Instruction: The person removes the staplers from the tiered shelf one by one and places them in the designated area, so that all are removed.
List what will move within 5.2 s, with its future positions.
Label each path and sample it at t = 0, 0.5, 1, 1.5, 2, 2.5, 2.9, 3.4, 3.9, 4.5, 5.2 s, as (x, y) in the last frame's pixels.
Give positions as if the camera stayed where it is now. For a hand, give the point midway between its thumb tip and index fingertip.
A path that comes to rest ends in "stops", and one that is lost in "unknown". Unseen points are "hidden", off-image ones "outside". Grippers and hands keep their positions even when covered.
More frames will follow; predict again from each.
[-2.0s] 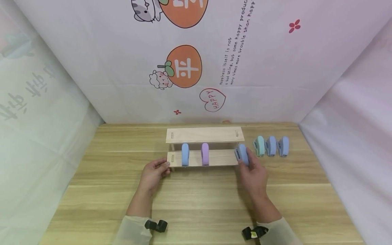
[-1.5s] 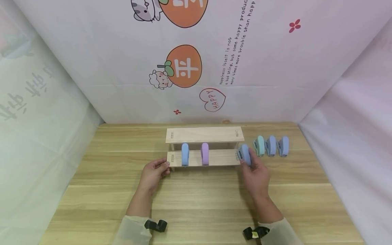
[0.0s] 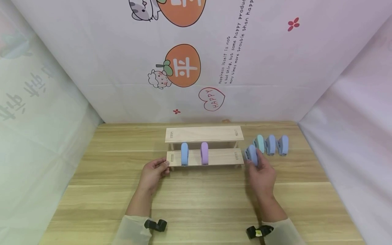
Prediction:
blue stapler: (252, 154) (254, 156) (256, 157) (258, 158) (260, 159) (263, 161) stops
right hand: (257, 155) (260, 156) (262, 156) (263, 157) (266, 158) (268, 160) (269, 161) (269, 161) (269, 162) (269, 160) (269, 157)

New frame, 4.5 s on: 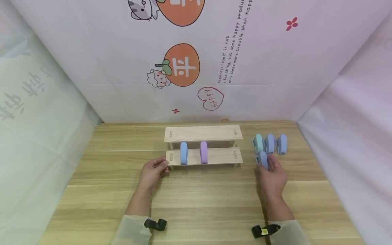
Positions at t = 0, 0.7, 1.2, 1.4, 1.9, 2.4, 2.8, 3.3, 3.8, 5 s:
right hand: (268, 159) (268, 156) (260, 155) (258, 154) (252, 154) (245, 153) (241, 153) (238, 152) (234, 151) (218, 154)

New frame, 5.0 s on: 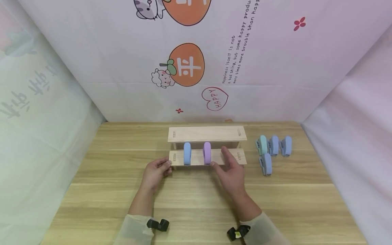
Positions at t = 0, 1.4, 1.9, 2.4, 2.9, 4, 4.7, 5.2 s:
purple stapler: (207, 152) (207, 153) (208, 153) (207, 152) (208, 152) (215, 153) (223, 153) (230, 153)
right hand: (221, 155) (211, 154) (211, 153) (211, 152) (212, 153) (219, 154) (228, 153) (235, 153)

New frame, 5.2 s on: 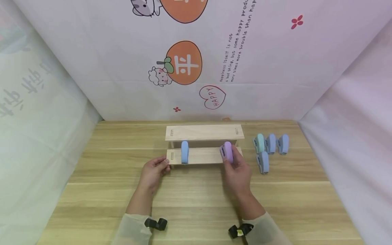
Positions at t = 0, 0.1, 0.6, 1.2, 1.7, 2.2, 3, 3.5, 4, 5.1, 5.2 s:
purple stapler: (227, 151) (228, 152) (231, 151) (236, 152) (240, 152) (245, 153) (255, 153) (261, 153) (266, 155) (277, 157) (277, 157)
right hand: (232, 152) (232, 152) (236, 151) (241, 152) (245, 152) (249, 153) (259, 154) (265, 154) (271, 154) (282, 157) (283, 157)

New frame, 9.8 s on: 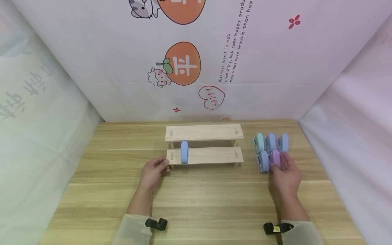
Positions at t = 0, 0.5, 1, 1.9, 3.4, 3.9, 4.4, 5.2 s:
right hand: (283, 158) (285, 156) (281, 154) (275, 152) (252, 150) (246, 149) (239, 148) (230, 149)

